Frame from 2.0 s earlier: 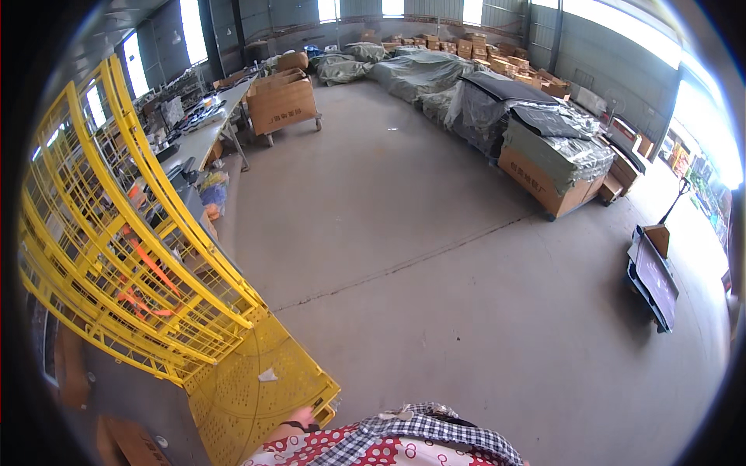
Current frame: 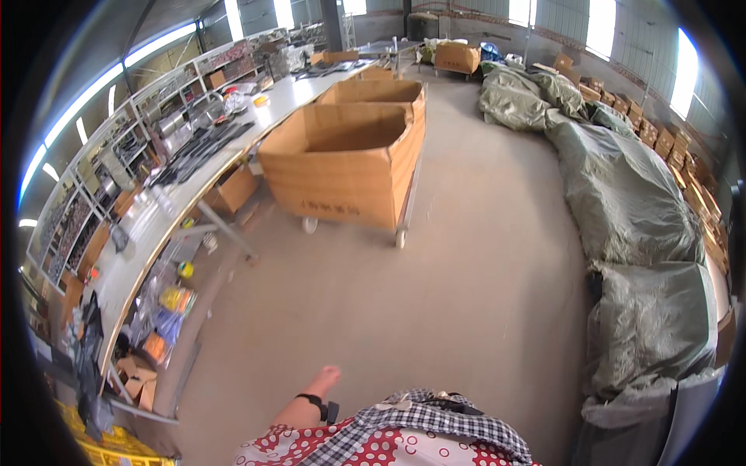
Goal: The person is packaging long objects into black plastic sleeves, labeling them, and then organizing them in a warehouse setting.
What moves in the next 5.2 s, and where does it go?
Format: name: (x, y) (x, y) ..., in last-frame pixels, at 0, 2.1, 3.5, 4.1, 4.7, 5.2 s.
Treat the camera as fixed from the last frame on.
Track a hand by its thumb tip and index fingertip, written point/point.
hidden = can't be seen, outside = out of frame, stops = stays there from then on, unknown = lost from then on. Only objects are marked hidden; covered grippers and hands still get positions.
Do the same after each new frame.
grey-handled cart with two cardboard boxes: (347, 157) (347, 157) (348, 142) (316, 168) (278, 203) (243, 222)
left hand: (332, 378)/(333, 379) (416, 100)/(405, 97) (427, 129)/(422, 129) (412, 159)/(407, 159) (385, 193)/(379, 194) (366, 215)/(356, 220)
right hand: (507, 457)/(510, 457) (481, 119)/(477, 118) (366, 121)/(360, 118) (342, 143)/(333, 142) (308, 173)/(296, 174) (275, 197)/(265, 196)

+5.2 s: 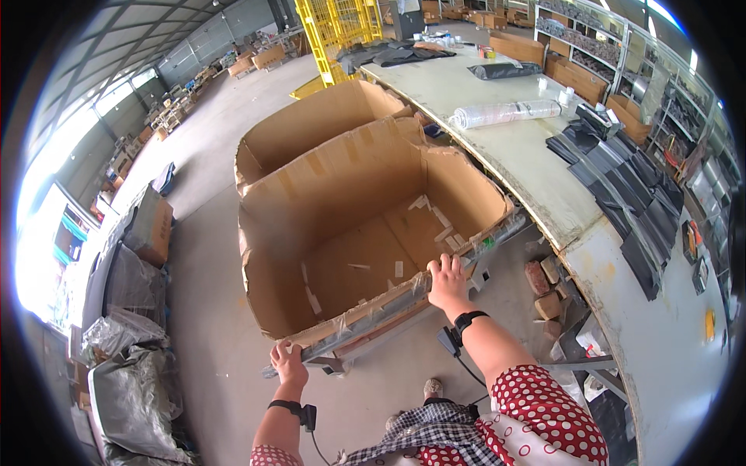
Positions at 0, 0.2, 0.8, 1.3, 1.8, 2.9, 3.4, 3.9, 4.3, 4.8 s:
grey-handled cart with two cardboard boxes: (359, 210) (357, 201) (351, 208) (342, 250) hidden hidden hidden hidden hidden hidden
left hand: (297, 365)/(300, 350) (303, 360)/(304, 344) (320, 359)/(314, 333) (384, 371)/(389, 346) outside/(484, 454) unknown
right hand: (436, 287)/(433, 267) (439, 275)/(434, 255) (479, 368)/(484, 344) outside outside unknown

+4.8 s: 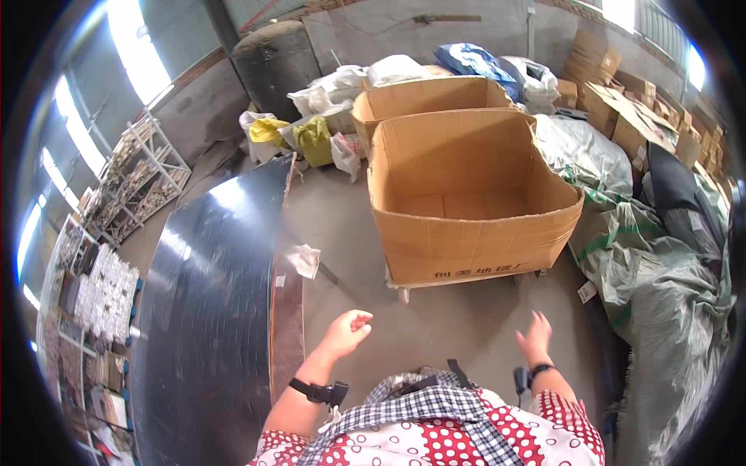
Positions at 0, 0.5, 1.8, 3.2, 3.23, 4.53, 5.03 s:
white-handled cart with two cardboard boxes: (460, 181) (462, 173) (472, 200) (496, 266) (496, 266) (461, 375) (458, 431)
left hand: (371, 327)/(371, 316) (367, 185)/(368, 178) (400, 107)/(394, 107) (427, 123)/(421, 124) (430, 126)/(424, 125) (455, 200)/(471, 208) (474, 262)/(487, 277)
right hand: (519, 338)/(538, 317) (440, 263)/(448, 249) (377, 187)/(389, 203) (364, 193)/(378, 194) (363, 199)/(375, 202) (384, 222)/(389, 240) (363, 278)/(359, 299)

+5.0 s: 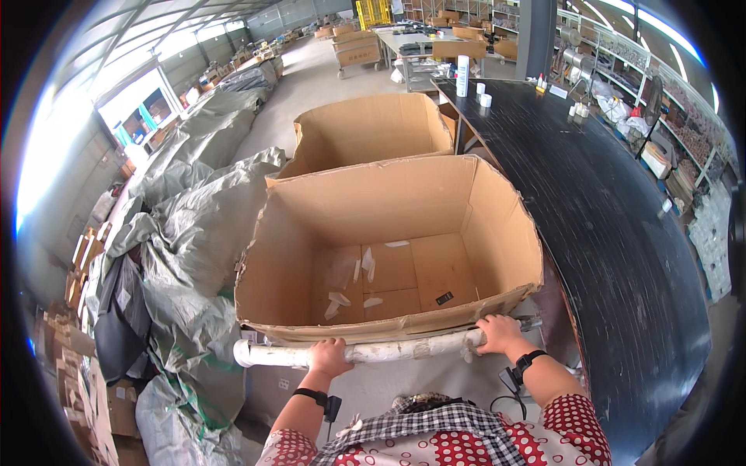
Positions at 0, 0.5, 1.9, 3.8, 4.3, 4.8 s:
white-handled cart with two cardboard boxes: (385, 216) (363, 168) (340, 268) (350, 122) (349, 96) (346, 77)
left hand: (351, 364)/(341, 346) (324, 281)/(317, 264) (286, 415)/(280, 397) (314, 215)/(309, 205) (316, 158)/(313, 153) (314, 123)/(313, 118)
right hand: (478, 350)/(480, 326) (438, 274)/(443, 258) (406, 432)/(413, 416) (419, 188)/(422, 178) (399, 139)/(402, 133) (381, 108)/(384, 103)

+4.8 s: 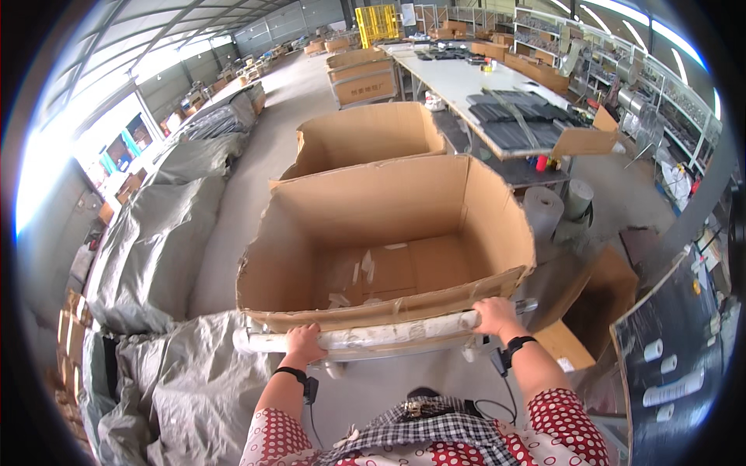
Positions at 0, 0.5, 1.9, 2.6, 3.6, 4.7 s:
white-handled cart with two cardboard boxes: (382, 216) (382, 169) (381, 126) (376, 130) (373, 117) (373, 117)
left hand: (325, 351)/(318, 332) (328, 251)/(323, 238) (351, 159)/(350, 147) (331, 149)/(336, 142) (223, 219)/(223, 220) (253, 136)/(254, 138)
right hand: (475, 329)/(478, 311) (451, 233)/(453, 218) (404, 151)/(403, 135) (396, 136)/(397, 129) (292, 133)/(296, 137) (314, 118)/(316, 119)

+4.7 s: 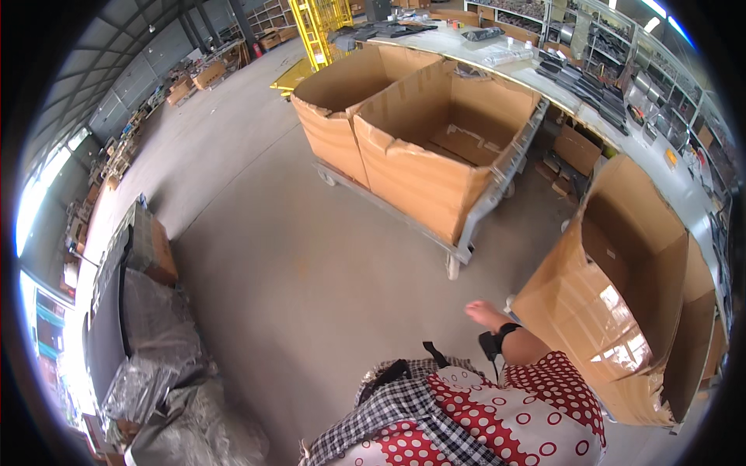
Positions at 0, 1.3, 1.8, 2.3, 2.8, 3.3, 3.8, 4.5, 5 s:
yellow folding roll cage trolley: (317, 35) (317, 35) (317, 35) (317, 35) (317, 35) (317, 35) (320, 31) (299, 26) (277, 35)
left hand: (323, 442)/(326, 441) (224, 243)/(226, 245) (228, 142)/(229, 143) (220, 156)/(221, 158) (226, 110)/(227, 110) (242, 103)/(242, 104) (289, 49)/(295, 41) (298, 43)/(300, 38) (279, 55)/(281, 50)
right hand: (460, 318)/(461, 315) (285, 146)/(290, 148) (291, 124)/(296, 128) (291, 105)/(294, 108) (303, 79)/(311, 81) (302, 48)/(308, 45) (322, 30)/(333, 30) (308, 38)/(312, 37) (282, 51)/(287, 48)

